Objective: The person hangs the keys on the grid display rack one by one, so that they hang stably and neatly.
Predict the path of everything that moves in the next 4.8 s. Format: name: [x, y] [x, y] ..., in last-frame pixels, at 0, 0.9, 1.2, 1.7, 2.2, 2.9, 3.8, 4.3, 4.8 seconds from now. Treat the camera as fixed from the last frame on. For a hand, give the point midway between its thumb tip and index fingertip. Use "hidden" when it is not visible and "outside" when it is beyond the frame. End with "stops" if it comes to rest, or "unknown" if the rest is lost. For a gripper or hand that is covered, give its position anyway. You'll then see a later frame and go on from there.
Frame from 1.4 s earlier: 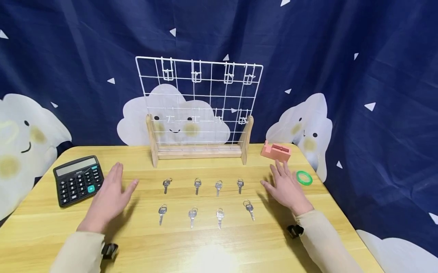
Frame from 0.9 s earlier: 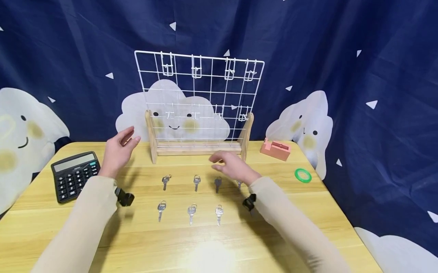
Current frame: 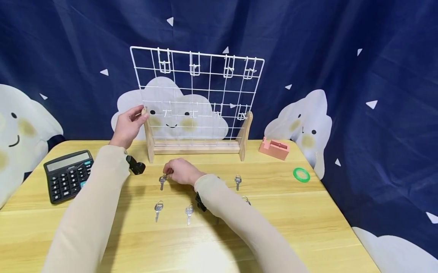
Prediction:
small metal key with ring: [162, 181] [165, 170] [169, 155] [172, 132] [168, 117] [165, 78] [164, 76] stops
right hand: [164, 176] [162, 166] [165, 149] [169, 123] [165, 105] [161, 64] [165, 65] [169, 99] [190, 153]

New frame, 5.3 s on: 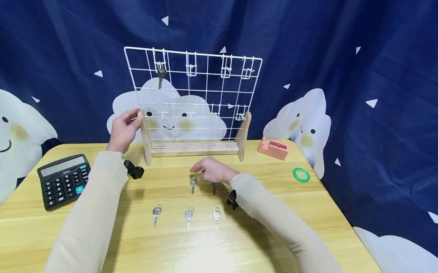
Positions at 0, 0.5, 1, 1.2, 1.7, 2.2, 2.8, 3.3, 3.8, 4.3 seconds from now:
small metal key with ring: [193, 184] [193, 184] [193, 186] [193, 187] [191, 183] [195, 170] [192, 150] [192, 131] [192, 106] [192, 81]
right hand: [192, 177] [190, 182] [194, 181] [193, 181] [190, 177] [193, 167] [191, 143] [191, 122] [189, 94] [191, 68]

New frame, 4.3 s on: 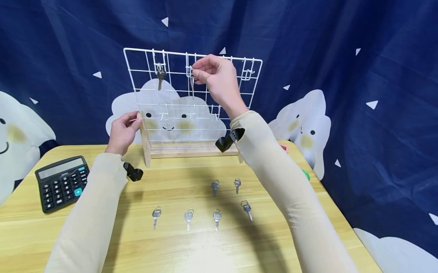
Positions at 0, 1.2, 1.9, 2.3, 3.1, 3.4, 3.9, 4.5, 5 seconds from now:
right hand: [191, 69] [196, 75] [205, 126] [211, 149] [215, 178] [214, 182] [214, 184] [214, 181] [215, 171]

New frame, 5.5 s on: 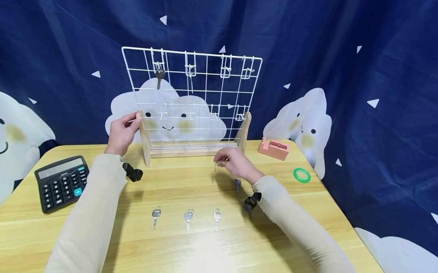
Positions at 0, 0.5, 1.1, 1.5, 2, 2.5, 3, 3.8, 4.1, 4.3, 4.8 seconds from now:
small metal key with ring: [216, 169] [220, 152] [221, 131] [222, 114] [229, 84] [229, 82] [226, 83] stops
right hand: [215, 163] [219, 147] [222, 125] [225, 104] [233, 72] [233, 68] [232, 71] [227, 115] [230, 139] [232, 150] [238, 171]

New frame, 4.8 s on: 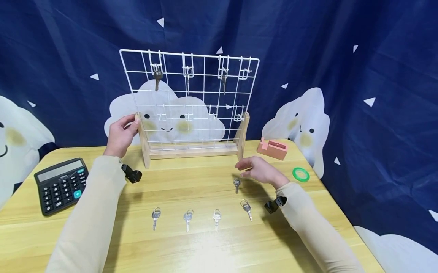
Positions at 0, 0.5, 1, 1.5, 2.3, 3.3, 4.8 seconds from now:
small metal key with ring: [237, 184] [237, 184] [236, 184] [237, 185] [237, 174] [240, 158] [244, 112]
right hand: [237, 172] [236, 180] [236, 181] [236, 179] [238, 169] [241, 152] [246, 102]

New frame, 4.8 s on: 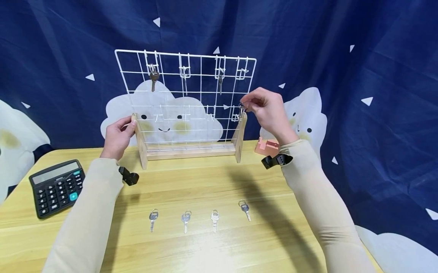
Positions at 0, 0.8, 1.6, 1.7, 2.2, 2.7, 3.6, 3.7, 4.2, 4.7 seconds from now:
small metal key with ring: [242, 112] [246, 82] [244, 83] [241, 83] stops
right hand: [243, 102] [251, 68] [249, 70] [250, 72] [243, 101] [203, 149] [158, 197] [157, 201] [152, 212] [151, 215]

